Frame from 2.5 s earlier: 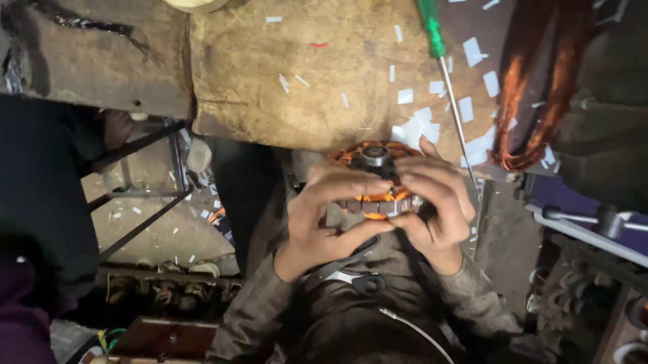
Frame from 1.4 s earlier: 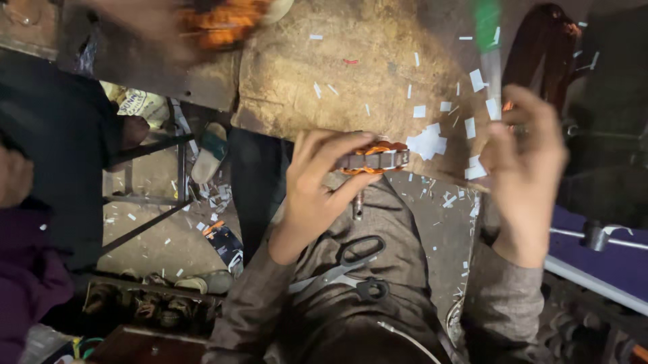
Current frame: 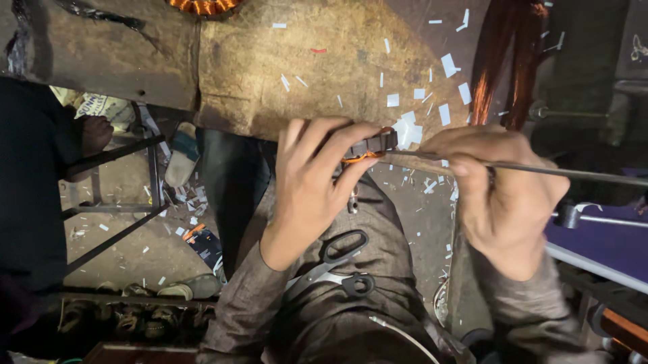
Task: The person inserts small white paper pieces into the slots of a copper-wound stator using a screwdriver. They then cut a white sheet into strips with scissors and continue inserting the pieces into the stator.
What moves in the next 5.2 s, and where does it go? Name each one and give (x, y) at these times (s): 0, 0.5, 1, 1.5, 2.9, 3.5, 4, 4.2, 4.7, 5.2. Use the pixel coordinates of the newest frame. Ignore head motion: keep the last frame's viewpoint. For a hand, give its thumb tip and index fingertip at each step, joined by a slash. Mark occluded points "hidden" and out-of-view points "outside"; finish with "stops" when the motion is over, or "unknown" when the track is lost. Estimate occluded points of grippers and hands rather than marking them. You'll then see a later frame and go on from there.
copper-wound stator with shaft: (364, 147) (364, 146) (364, 145) (371, 139) (368, 144) (378, 159) (409, 198) (382, 163) (361, 97) (361, 87)
green-handled screwdriver: (537, 170) (339, 208) (555, 142) (553, 169) (555, 120) (566, 197) outside (574, 98) (481, 83) (476, 87)
left hand: (374, 158)/(371, 127) (369, 152)/(375, 115) (379, 155)/(376, 122) (381, 149)/(375, 117) (389, 152)/(377, 122) (391, 162)/(382, 129) (386, 162)/(367, 129) (360, 123)/(335, 99) (326, 57)/(303, 26) (320, 57)/(300, 26)
right hand: (455, 152)/(455, 148) (392, 165)/(386, 149) (536, 129)/(509, 121) (511, 165)/(492, 153) (467, 134)/(447, 133) (468, 176)/(444, 161) (534, 156)/(495, 151) (517, 142)/(499, 152) (466, 130)/(485, 114) (416, 168)/(440, 143)

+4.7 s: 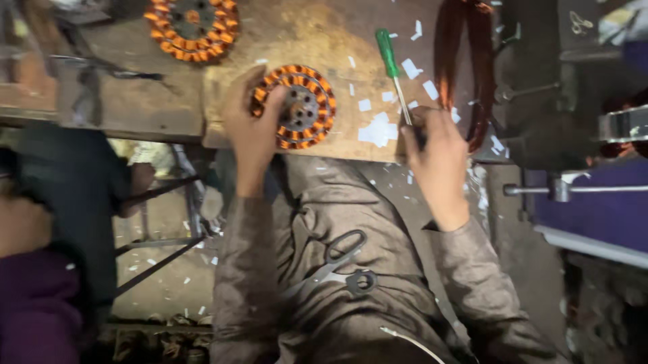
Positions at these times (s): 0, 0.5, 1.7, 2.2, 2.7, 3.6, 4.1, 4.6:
copper-wound stator with shaft: (294, 106) (291, 99) (274, 118) (274, 118) (274, 118) (274, 118) (313, 138) (329, 164)
small white paper piece: hidden hidden (345, 199) (342, 207) (349, 204) (364, 194) (386, 167) (363, 171)
left hand: (281, 87)/(264, 68) (277, 87)/(261, 68) (338, 206)/(333, 197) (336, 209)/(333, 205) (346, 215)/(340, 203) (299, 159)/(267, 139) (321, 145)/(301, 119) (338, 176)/(325, 152)
right hand: (405, 131)/(416, 116) (373, 168)/(385, 144) (354, 203)/(353, 197) (353, 211)/(351, 204) (356, 203)/(357, 199) (365, 195)/(363, 190) (390, 170)/(394, 164) (371, 169)/(376, 170)

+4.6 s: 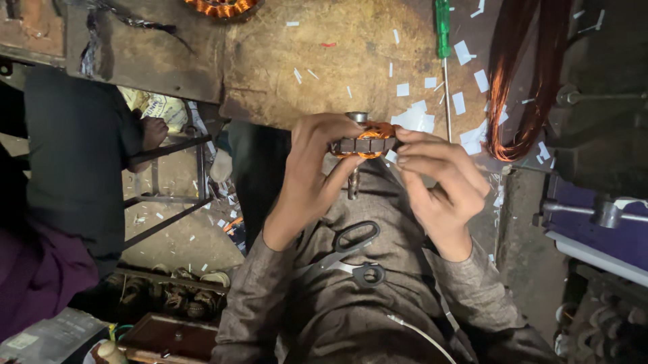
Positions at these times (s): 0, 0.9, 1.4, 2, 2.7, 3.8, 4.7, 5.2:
copper-wound stator with shaft: (363, 144) (365, 134) (359, 131) (355, 127) (350, 125) (354, 137) (357, 157) (371, 163)
small white paper piece: (392, 156) (378, 166) (379, 168) (381, 158) (378, 138) (373, 143) (375, 172) (385, 189)
left hand: (362, 158)/(354, 129) (362, 166)/(356, 129) (362, 168)/(356, 132) (371, 162)/(357, 126) (372, 146)/(354, 116) (370, 149)/(354, 122) (369, 179)/(358, 148) (393, 213)/(372, 164)
right hand: (401, 154)/(407, 157) (387, 175)/(392, 168) (388, 169)/(393, 165) (387, 158)/(395, 156) (387, 148)/(386, 138) (385, 143)/(386, 134) (379, 177)/(386, 147) (377, 200)/(392, 160)

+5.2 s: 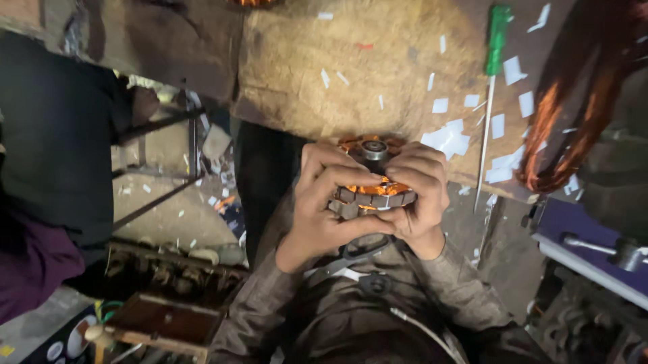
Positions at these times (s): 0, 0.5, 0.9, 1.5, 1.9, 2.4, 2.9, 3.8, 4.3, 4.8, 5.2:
copper-wound stator with shaft: (373, 182) (368, 179) (354, 119) (307, 67) (305, 64) (303, 64) (304, 62) (308, 67) (255, 46) (304, 85) (273, 88)
left hand: (395, 228)/(374, 176) (396, 223)/(369, 175) (348, 131)/(330, 97) (283, 41)/(273, 28) (278, 41)/(271, 29) (274, 42)/(266, 29) (275, 41)/(266, 27) (279, 44)/(270, 30) (219, 27)/(214, 16) (277, 64)/(271, 54) (246, 68)/(234, 50)
right hand: (378, 214)/(395, 169) (375, 214)/(391, 166) (439, 76)/(435, 49) outside outside outside outside outside outside outside outside

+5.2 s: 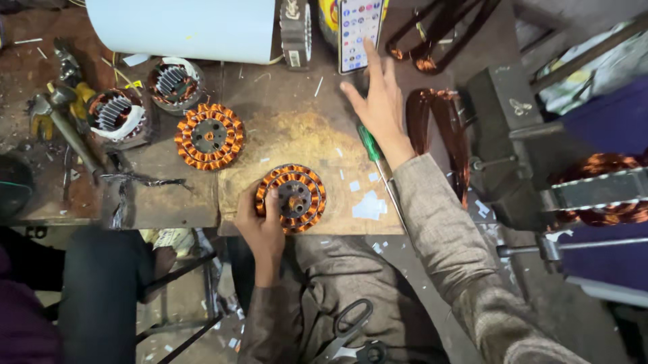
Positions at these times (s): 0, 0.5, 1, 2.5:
right hand: (349, 90)/(373, 44) (366, 83)/(384, 56) (356, 87)/(380, 40) (338, 47)/(383, 24)

